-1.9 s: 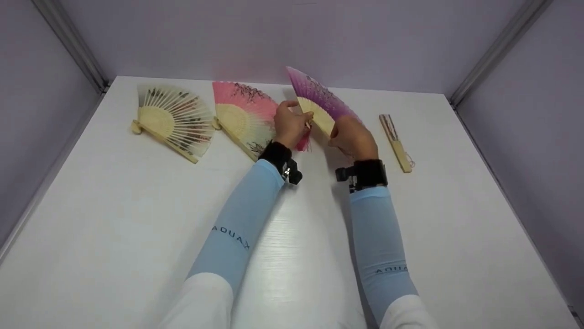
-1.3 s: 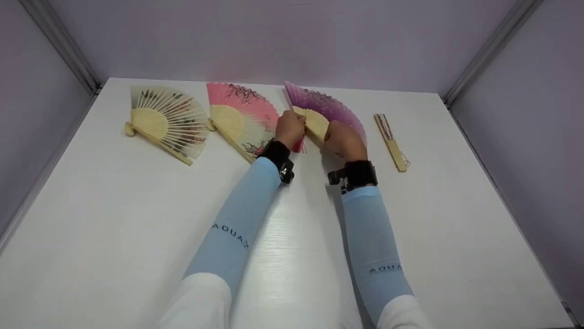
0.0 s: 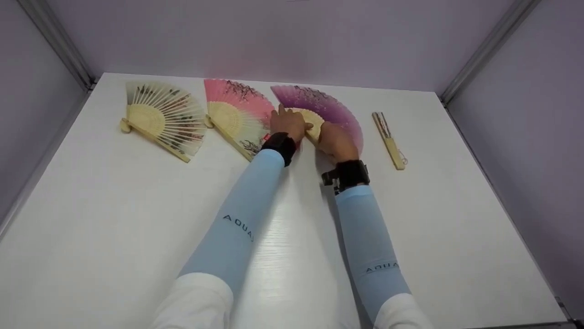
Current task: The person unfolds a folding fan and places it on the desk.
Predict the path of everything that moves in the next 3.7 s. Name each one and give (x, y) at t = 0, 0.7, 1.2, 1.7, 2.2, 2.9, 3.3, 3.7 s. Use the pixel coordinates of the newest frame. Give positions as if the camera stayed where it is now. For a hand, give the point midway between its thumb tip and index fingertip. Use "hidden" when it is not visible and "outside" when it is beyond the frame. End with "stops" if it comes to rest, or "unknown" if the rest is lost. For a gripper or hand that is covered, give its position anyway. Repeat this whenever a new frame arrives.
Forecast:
white folding fan with red blossoms: (388, 140) (388, 140) (388, 140) (388, 140) (387, 143) (377, 146) (377, 146) (356, 116)
left hand: (306, 127) (305, 125) (304, 120) (303, 119) (350, 120) (389, 158) (382, 154) (352, 121)
right hand: (320, 142) (323, 150) (322, 150) (324, 148) (373, 122) (383, 149) (384, 157) (356, 125)

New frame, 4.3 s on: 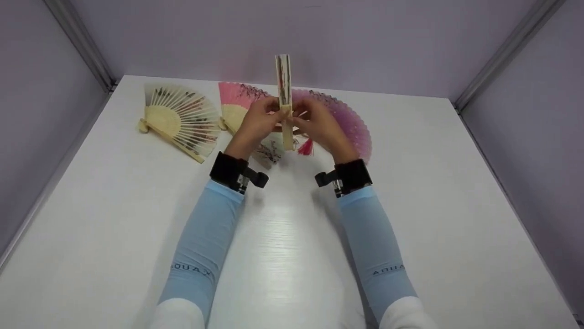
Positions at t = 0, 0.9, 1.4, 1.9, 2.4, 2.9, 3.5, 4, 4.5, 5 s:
white folding fan with red blossoms: (286, 101) (295, 97) (296, 99) (295, 97) (296, 94) (295, 90) (292, 79) (290, 71) (283, 71) (294, 79)
left hand: (292, 107) (297, 112) (296, 113) (293, 112) (293, 110) (292, 110) (280, 104) (272, 97) (273, 102) (281, 105)
right hand: (290, 115) (296, 112) (298, 114) (300, 115) (304, 113) (307, 111) (313, 104) (314, 102) (308, 103) (311, 129)

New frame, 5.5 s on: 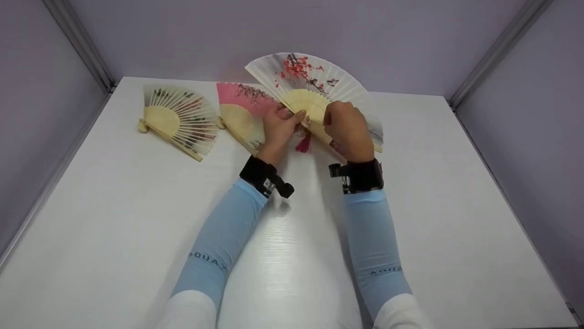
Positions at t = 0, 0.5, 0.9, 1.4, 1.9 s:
white folding fan with red blossoms: (319, 93) (382, 123) (397, 131) (406, 139) (405, 136)
left hand: (302, 107) (372, 128) (383, 137) (386, 149) (386, 151)
right hand: (330, 126) (387, 154) (398, 161) (398, 165) (396, 159)

